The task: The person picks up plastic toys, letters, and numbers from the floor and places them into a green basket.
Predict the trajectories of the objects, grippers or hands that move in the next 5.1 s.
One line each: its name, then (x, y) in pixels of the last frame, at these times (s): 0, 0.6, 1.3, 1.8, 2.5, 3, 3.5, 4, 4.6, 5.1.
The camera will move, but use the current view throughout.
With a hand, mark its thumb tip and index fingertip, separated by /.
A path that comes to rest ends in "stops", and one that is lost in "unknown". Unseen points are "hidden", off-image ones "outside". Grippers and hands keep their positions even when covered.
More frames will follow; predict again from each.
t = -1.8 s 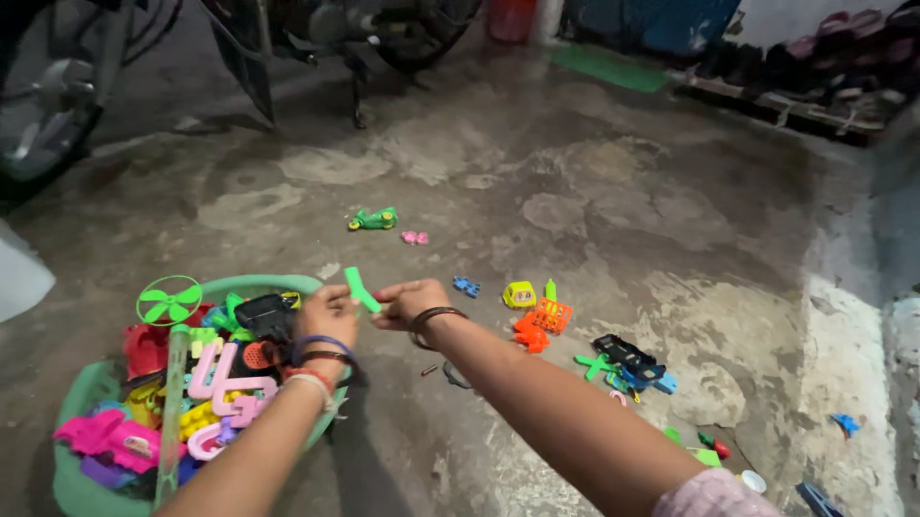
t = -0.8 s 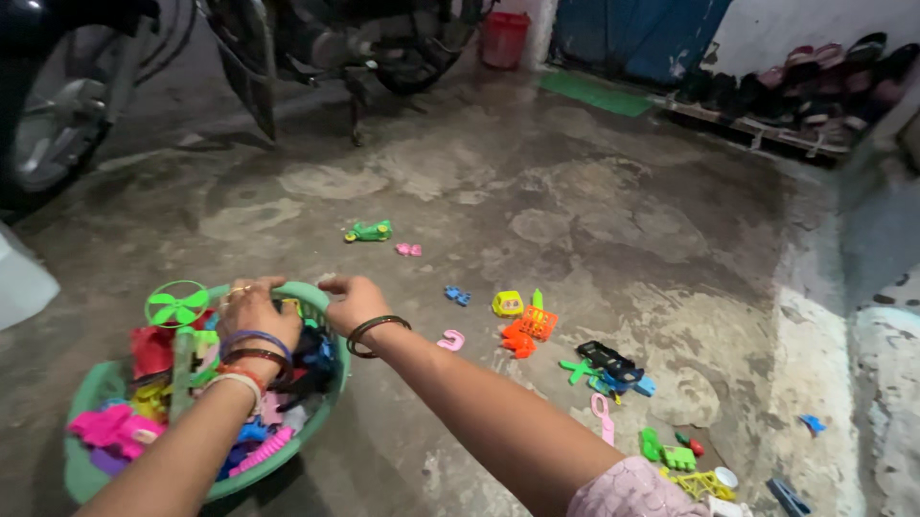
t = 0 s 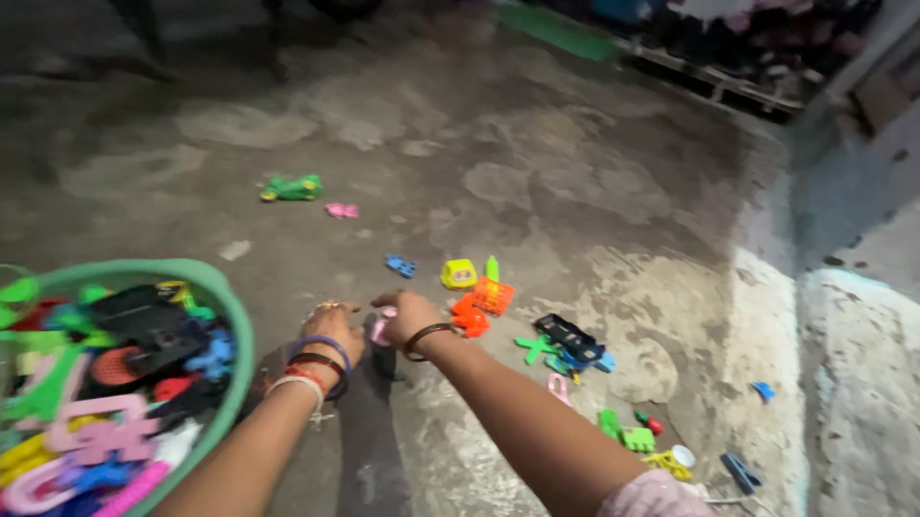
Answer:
pink plastic letter S: (382, 326) (383, 332) (328, 283) (239, 267) (50, 359) (10, 379) stops
small dark toy figure: (383, 378) (383, 378) (383, 378) (383, 378) (383, 378) (383, 378) (383, 378) (369, 354) (368, 344) (309, 288)
left hand: (358, 330)/(356, 307) (371, 337)/(372, 324) (318, 286)/(321, 284) (222, 274)/(228, 266) (1, 325)/outside (181, 299)/(171, 274) (333, 334)/(331, 311) (358, 361)/(352, 351) (354, 352)/(354, 350) (302, 277)/(302, 275)
right hand: (385, 329)/(375, 305) (390, 337)/(389, 323) (340, 306)/(343, 284) (247, 266)/(257, 225) (77, 334)/(78, 292) (191, 308)/(195, 281) (355, 327)/(348, 317) (377, 372)/(393, 358) (365, 348)/(385, 347) (315, 275)/(328, 267)

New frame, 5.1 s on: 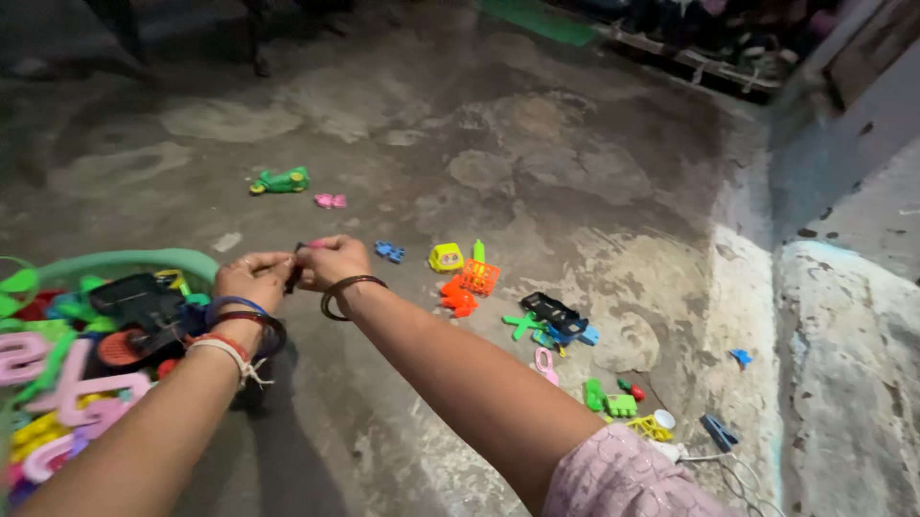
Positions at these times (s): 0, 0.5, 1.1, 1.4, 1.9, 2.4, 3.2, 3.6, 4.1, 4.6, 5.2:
small dark toy figure: (295, 267) (97, 306) hidden hidden hidden hidden hidden hidden hidden hidden hidden
orange toy animal: (457, 299) (457, 299) (457, 299) (457, 299) (453, 293) (449, 288) (436, 272) (395, 252) (339, 229) (224, 210) (91, 243)
orange plastic toy cage: (480, 277) (480, 277) (480, 277) (480, 277) (480, 277) (480, 277) (452, 248) (410, 224) (386, 229) (363, 234) (363, 234)
left hand: (289, 259)/(288, 257) (72, 297)/(66, 298) (138, 265)/(127, 260) (248, 246)/(247, 230) (374, 262)/(376, 236) (430, 292)/(425, 281) (426, 271)/(409, 263) (395, 244)/(385, 243) (336, 217)/(330, 213) (215, 189)/(208, 179) (40, 278)/outside
right hand: (300, 257)/(313, 249) (116, 300)/(124, 280) (132, 281)/(151, 258) (259, 262)/(270, 223) (413, 265)/(411, 223) (469, 284)/(470, 277) (432, 280)/(446, 271) (395, 267)/(395, 249) (337, 253)/(360, 190) (214, 241)/(227, 204) (92, 284)/(103, 259)

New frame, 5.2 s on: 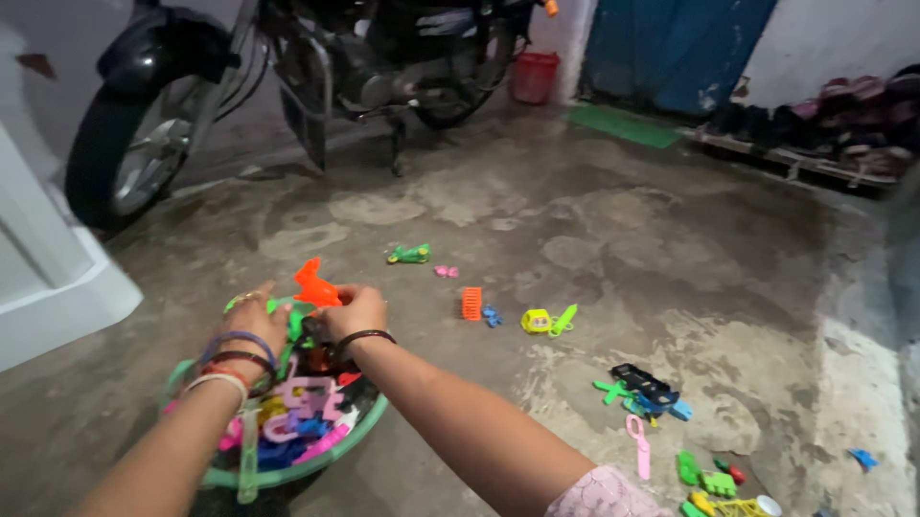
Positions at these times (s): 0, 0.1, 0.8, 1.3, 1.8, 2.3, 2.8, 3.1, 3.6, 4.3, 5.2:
orange toy animal: (316, 287) (314, 295) (310, 318) (304, 327) stops
orange plastic toy cage: (471, 303) (471, 303) (471, 303) (471, 303) (471, 303) (477, 302) (480, 308) (478, 318) (446, 293) (299, 310) (272, 318)
small blue toy figure: (492, 316) (492, 316) (492, 316) (492, 316) (492, 316) (492, 316) (491, 319) (482, 312) (462, 296) (383, 282) hidden
left hand: (289, 306)/(270, 281) (278, 315)/(261, 282) (305, 316)/(299, 281) (416, 315)/(409, 286) (462, 324)/(459, 297) (469, 340)/(471, 303) (478, 340)/(477, 316) (473, 336)/(469, 319) (445, 293)/(431, 288) (315, 334)/(327, 322) (286, 367)/(293, 322)
right hand: (321, 312)/(325, 298) (313, 319)/(320, 301) (335, 325)/(330, 304) (416, 319)/(427, 296) (466, 329)/(471, 301) (472, 345)/(471, 310) (481, 352)/(473, 330) (484, 348)/(474, 332) (467, 300)/(460, 288) (386, 291)/(389, 278) (316, 349)/(301, 329)

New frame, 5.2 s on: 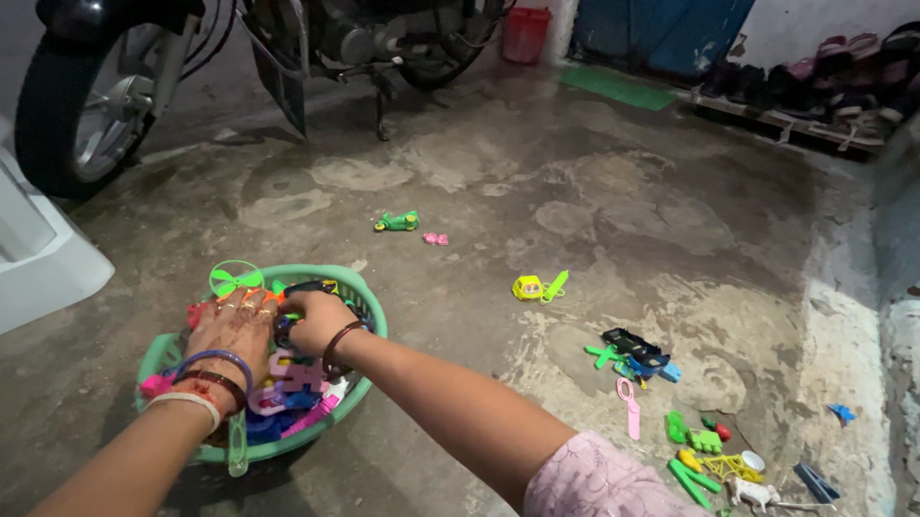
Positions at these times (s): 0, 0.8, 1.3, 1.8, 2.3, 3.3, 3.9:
orange plastic toy cage: (247, 297) (262, 311) stops
yellow toy truck cab: (528, 287) (528, 287) (527, 286) (527, 284) (512, 298) (446, 280) (340, 256)
left hand: (266, 349)/(271, 300) (401, 302)/(408, 258) (479, 308)/(479, 274) (505, 319)/(503, 290) (500, 323)/(494, 297) (467, 292)/(451, 272) (359, 276)/(328, 251)
right hand: (297, 329)/(280, 308) (442, 291)/(442, 244) (511, 310)/(517, 270) (527, 313)/(533, 283) (515, 311)/(518, 287) (458, 276)/(463, 277) (365, 273)/(360, 249)

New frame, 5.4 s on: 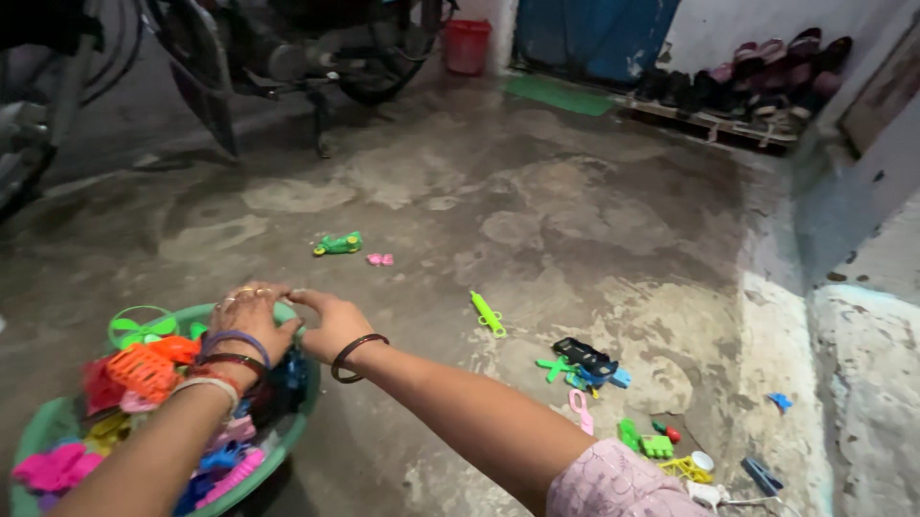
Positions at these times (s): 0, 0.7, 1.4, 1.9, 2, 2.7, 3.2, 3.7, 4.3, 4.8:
lime green toy syringe: (486, 313) (486, 313) (479, 299) (428, 308) (418, 302) (313, 285) (210, 296) (178, 362) (200, 383) (200, 383)
left hand: (298, 321)/(284, 290) (438, 342)/(432, 303) (456, 339)/(449, 326) (434, 312)/(430, 313) (424, 304)/(420, 305) (324, 280)/(316, 290) (221, 299)/(199, 311) (144, 347)/(136, 338) (206, 334)/(198, 320) (327, 316)/(326, 279)
right hand: (304, 333)/(291, 294) (456, 332)/(444, 300) (487, 330)/(478, 314) (454, 326)/(448, 321) (438, 326)/(445, 319) (337, 315)/(334, 309) (237, 329)/(224, 308) (193, 372)/(168, 343) (228, 352)/(208, 327) (328, 321)/(335, 280)

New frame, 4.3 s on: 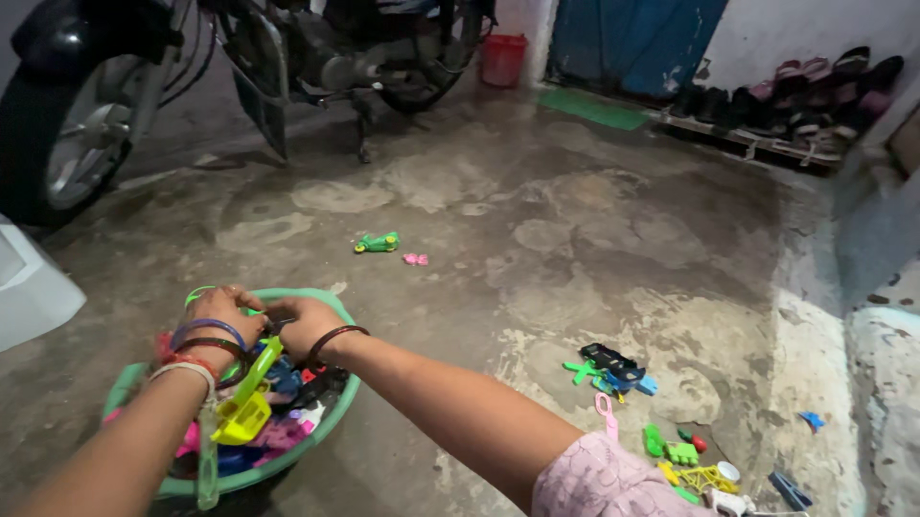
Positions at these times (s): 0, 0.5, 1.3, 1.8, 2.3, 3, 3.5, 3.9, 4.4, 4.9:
black and blue toy truck: (612, 365) (612, 365) (600, 355) (592, 349) (579, 355) (520, 306) (486, 299) (393, 250) (295, 269) (283, 287)
left hand: (263, 321)/(256, 308) (369, 311)/(370, 277) (525, 332)/(525, 300) (567, 360)/(570, 333) (569, 372)/(569, 335) (528, 315)/(512, 308) (494, 307)/(478, 307) (404, 249)/(387, 264) (311, 267)/(285, 287) (174, 300)/(183, 314)
right hand: (284, 336)/(267, 314) (372, 316)/(379, 278) (561, 339)/(539, 295) (607, 364)/(599, 335) (588, 355)/(578, 340) (527, 260)/(518, 283) (491, 255)/(486, 270) (418, 258)/(407, 275) (306, 322)/(322, 311) (283, 326)/(309, 324)

